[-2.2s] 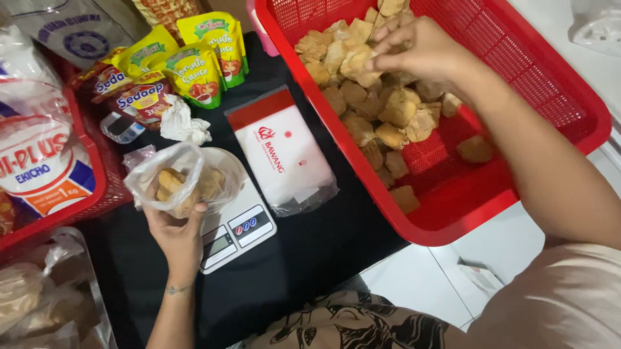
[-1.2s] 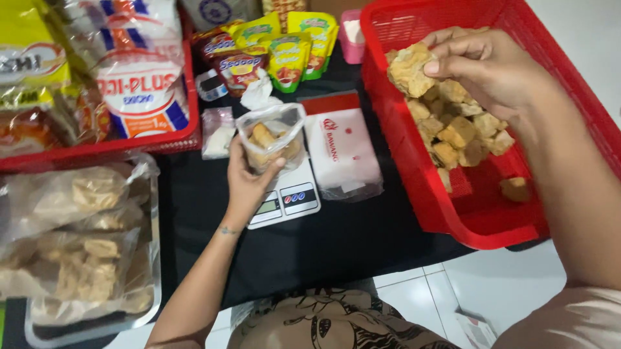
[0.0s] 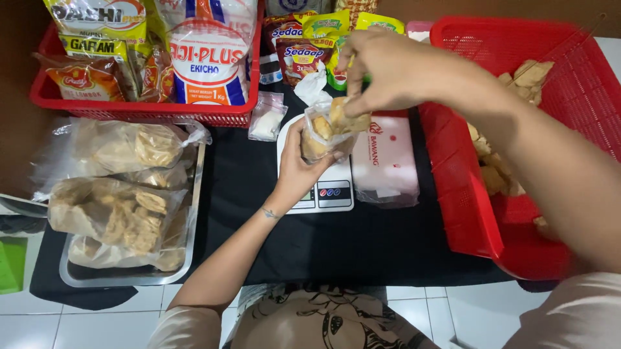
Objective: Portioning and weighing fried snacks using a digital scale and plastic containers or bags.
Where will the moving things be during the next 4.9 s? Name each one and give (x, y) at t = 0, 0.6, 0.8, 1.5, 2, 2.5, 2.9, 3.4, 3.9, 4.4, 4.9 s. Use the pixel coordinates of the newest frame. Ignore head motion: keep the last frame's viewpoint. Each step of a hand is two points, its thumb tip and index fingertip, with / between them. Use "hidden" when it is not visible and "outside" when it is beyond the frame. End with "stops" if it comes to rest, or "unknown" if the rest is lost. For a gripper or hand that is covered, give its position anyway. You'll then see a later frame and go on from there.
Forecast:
fried tofu piece: (348, 114) (342, 127) (346, 125) hidden hidden hidden hidden hidden hidden hidden hidden
left hand: (338, 153)/(314, 117) (338, 152)/(313, 117) (339, 153)/(315, 117) (330, 147)/(309, 114) (332, 150)/(309, 112) (335, 154)/(314, 115) (331, 150)/(306, 114) (309, 127)/(311, 122) (314, 112)/(309, 103) (313, 107)/(314, 104) (305, 101)/(317, 94)
right hand: (349, 112)/(358, 100) (329, 115)/(337, 109) (326, 117)/(338, 104) (336, 106)/(335, 105) (341, 120)/(355, 106) (337, 137)/(344, 118) (334, 124)/(350, 112) (338, 132)/(348, 118) (337, 104)/(351, 90) (353, 95)/(355, 74) (490, 52)/(493, 40)

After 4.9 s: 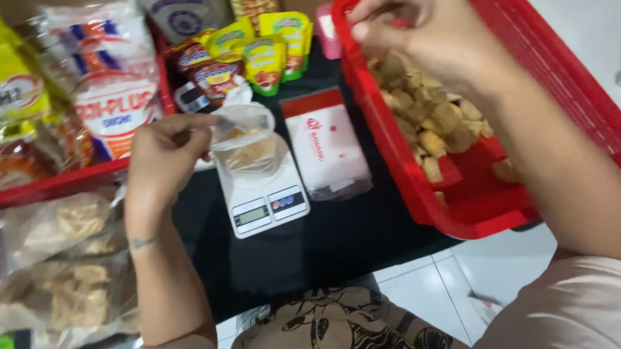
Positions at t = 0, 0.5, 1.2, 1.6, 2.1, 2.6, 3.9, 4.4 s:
clear plastic bag of fried tofu: (246, 145) (261, 139) (251, 140) (253, 139) (252, 139) (255, 141) (242, 152) (238, 157)
fried tofu piece: hidden hidden hidden hidden (444, 99) (441, 61) (247, 93) (241, 126)
left hand: (206, 133)/(219, 121) (212, 130)/(230, 123) (213, 131)/(226, 114) (215, 127)/(227, 112) (213, 127)/(223, 113) (216, 131)/(230, 116) (217, 132)/(238, 115) (217, 130)/(237, 115)
right hand: (356, 35)/(356, 22) (447, 81)/(444, 78) (414, 112)/(436, 115) (445, 88)/(442, 100) (436, 99)/(463, 102) (459, 55)/(465, 54) (265, 85)/(256, 63) (250, 119)/(253, 110)

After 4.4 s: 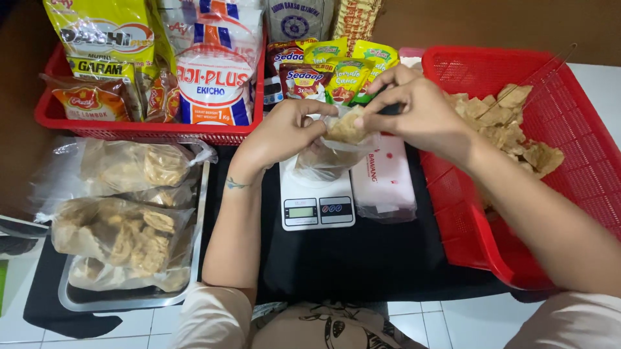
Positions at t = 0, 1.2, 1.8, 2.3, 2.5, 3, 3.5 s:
clear plastic bag of fried tofu: (330, 153) (324, 148) (331, 139) (334, 137) (335, 135) (338, 135) (350, 132)
left hand: (324, 124)/(340, 117) (319, 120)/(332, 108) (316, 117)/(324, 114) (312, 124)/(306, 125) (313, 118)/(311, 115) (328, 135)/(318, 140) (323, 113)/(325, 108)
right hand: (361, 124)/(362, 117) (330, 135)/(325, 122) (353, 113)/(344, 99) (347, 104)/(338, 99) (352, 103)/(347, 97) (349, 96)/(344, 86) (367, 94)/(366, 86)

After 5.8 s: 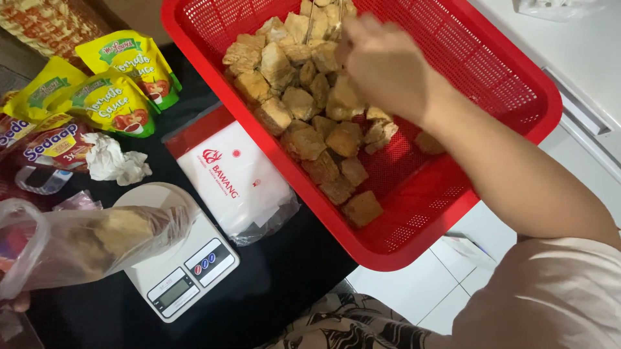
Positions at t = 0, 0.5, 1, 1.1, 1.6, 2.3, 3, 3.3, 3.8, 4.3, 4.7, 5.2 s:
clear plastic bag of fried tofu: hidden hidden (103, 233) (100, 233) (85, 244) (43, 280) (53, 291) (52, 290) (58, 284) (55, 268) (41, 279) (30, 269)
fried tofu piece: (345, 100) (347, 113) (348, 125) (344, 115) (317, 84) (24, 179) (29, 230) (24, 233) (62, 231) hidden hidden hidden
right hand: (354, 74)/(358, 67) (343, 156)/(360, 125) (348, 125)/(375, 106) (343, 116)/(383, 103) (328, 79)/(328, 81) (21, 184)/(5, 162) (25, 239)/(1, 200) (42, 276)/(18, 223) (71, 255)/(36, 217) (91, 217)/(103, 224) (54, 215)/(60, 223) outside

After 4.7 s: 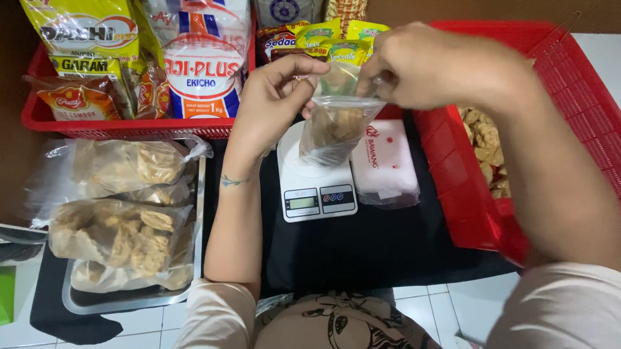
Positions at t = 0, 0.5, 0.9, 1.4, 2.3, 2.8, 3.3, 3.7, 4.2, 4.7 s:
clear plastic bag of fried tofu: (337, 119) (336, 110) (341, 107) (345, 106) stops
crumpled white tissue: hidden hidden hidden hidden (364, 81) (383, 69) (359, 76) hidden hidden hidden
left hand: (313, 81)/(327, 71) (305, 76)/(321, 62) (308, 74)/(324, 59) (310, 73)/(327, 57) (310, 71)/(326, 57) (311, 70)/(327, 56) (309, 70)/(327, 54) (309, 68)/(326, 54) (332, 80)/(327, 54) (344, 154)/(346, 83)
right hand: (385, 88)/(362, 97) (365, 14)/outside (327, 94)/(329, 71) (327, 90)/(329, 77) (355, 79)/(361, 79) (385, 52)/(383, 69) (359, 74)/(352, 65) (350, 86)/(346, 63) (362, 80)/(368, 61) (363, 65)/(375, 58)

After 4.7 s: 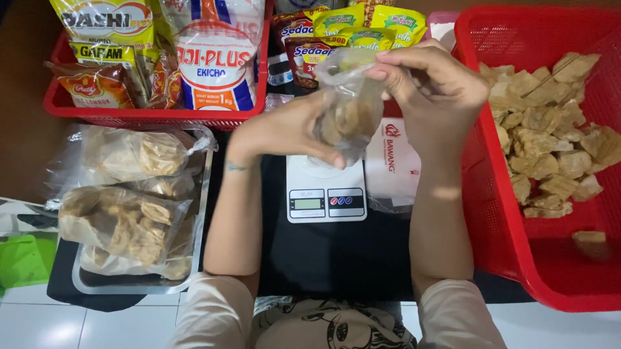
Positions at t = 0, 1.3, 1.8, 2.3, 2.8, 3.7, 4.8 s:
clear plastic bag of fried tofu: (349, 109) (282, 58) (281, 57) (284, 58) (293, 59) (319, 88) (352, 106)
left hand: (344, 164)/(355, 83) (185, 41)/(192, 31) (189, 44)/(194, 28) (195, 48)/(210, 39) (209, 50)/(228, 44) (317, 52)/(320, 83) (377, 104)/(371, 90)
right hand: (368, 65)/(382, 57) (367, 61)/(391, 2) (352, 86)/(381, 0) (334, 75)/outside (332, 69)/(398, 0) (339, 120)/(335, 44) (339, 147)/(319, 128)

